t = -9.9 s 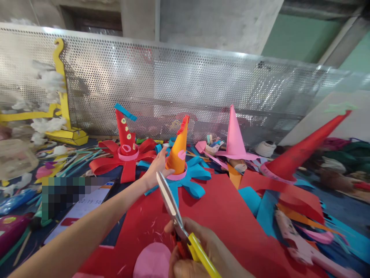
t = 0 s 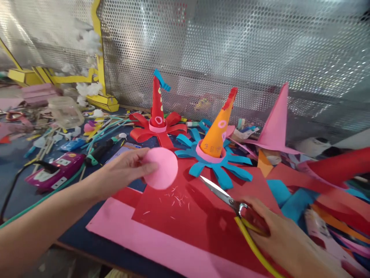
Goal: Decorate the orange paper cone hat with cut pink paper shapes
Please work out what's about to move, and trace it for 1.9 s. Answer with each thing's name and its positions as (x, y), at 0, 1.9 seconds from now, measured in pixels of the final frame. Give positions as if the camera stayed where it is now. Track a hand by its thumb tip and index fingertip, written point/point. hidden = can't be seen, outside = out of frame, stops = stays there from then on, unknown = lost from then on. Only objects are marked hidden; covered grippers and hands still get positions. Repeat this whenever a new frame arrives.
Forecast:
scissors with yellow and red handles: (238, 207) (215, 231)
pink paper circle: (160, 168) (154, 161)
left hand: (162, 167)/(162, 168) (162, 165)/(167, 155)
right hand: (240, 218)/(234, 201) (146, 217)/(145, 210)

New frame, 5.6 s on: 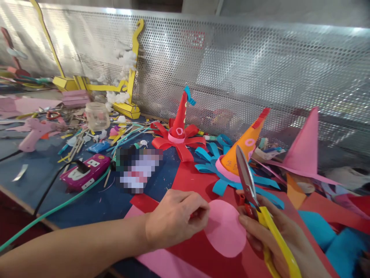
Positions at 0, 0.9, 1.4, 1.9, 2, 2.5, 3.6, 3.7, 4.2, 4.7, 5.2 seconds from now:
scissors with yellow and red handles: (254, 205) (253, 208) (255, 211) (258, 212) (258, 211) (249, 207) (240, 203) (240, 208) (224, 194) (239, 199) (245, 189)
pink paper circle: (225, 228) (225, 231) (225, 234) (227, 237) (226, 237) (192, 225) (192, 225) (191, 214) (202, 205) (218, 213) (219, 204)
left hand: (200, 208)/(205, 215) (202, 215)/(199, 226) (196, 209)/(200, 217) (201, 211)/(198, 221) (202, 206)/(203, 210) (212, 208)/(206, 214) (192, 198)/(198, 188) (191, 210)/(193, 187) (206, 202)/(202, 202) (212, 210)/(210, 204) (209, 198)/(206, 197)
right hand: (235, 214)/(241, 196) (235, 214)/(238, 196) (238, 217)/(240, 202) (243, 219)/(242, 202) (241, 219)/(241, 202) (229, 214)/(231, 194) (221, 215)/(224, 196) (223, 216)/(227, 199) (214, 207)/(217, 192) (225, 210)/(227, 193) (229, 199)/(232, 186)

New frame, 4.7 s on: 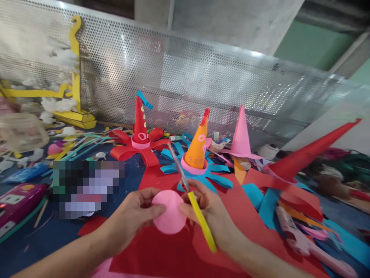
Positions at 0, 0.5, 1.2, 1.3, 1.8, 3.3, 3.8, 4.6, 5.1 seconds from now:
scissors with yellow and red handles: (188, 192) (194, 181) (180, 197) (177, 201) (173, 203) (175, 230) stops
pink paper circle: (169, 212) (168, 202) (166, 215) (165, 217) (171, 232) (207, 187) (204, 180) (166, 146) (158, 142)
orange cone hat with blue loops: (197, 151) (197, 151) (197, 151) (197, 151) (197, 151) (197, 151) (197, 151) (199, 151) (210, 149)
left hand: (168, 209)/(169, 203) (164, 199)/(164, 197) (173, 210)/(166, 204) (173, 210)/(166, 208) (175, 228)/(170, 225) (205, 189)/(203, 189) (208, 190)/(208, 192) (173, 154)/(173, 155) (165, 145)/(166, 146)
right hand: (178, 206)/(182, 189) (182, 194)/(186, 181) (170, 215)/(175, 195) (168, 220)/(173, 199) (174, 223)/(173, 200) (217, 180)/(211, 173) (210, 177)/(205, 173) (198, 153)/(200, 144) (210, 154)/(212, 142)

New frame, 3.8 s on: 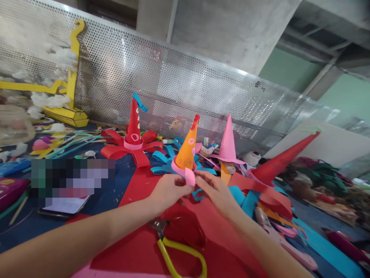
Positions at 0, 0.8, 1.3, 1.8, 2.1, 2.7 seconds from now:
pink paper circle: (190, 177) (160, 145) (153, 141) (171, 155) (171, 161) (179, 174)
orange cone hat with blue loops: (186, 153) (188, 152) (198, 150) (189, 158) stops
left hand: (193, 187)/(194, 189) (164, 153)/(164, 155) (157, 145)/(158, 146) (173, 164)/(171, 163) (170, 170)/(168, 163) (175, 173)/(173, 173)
right hand: (196, 176)/(193, 173) (187, 154)/(190, 146) (198, 156)/(201, 145) (194, 165)/(188, 150) (200, 154)/(201, 149) (188, 172)/(187, 172)

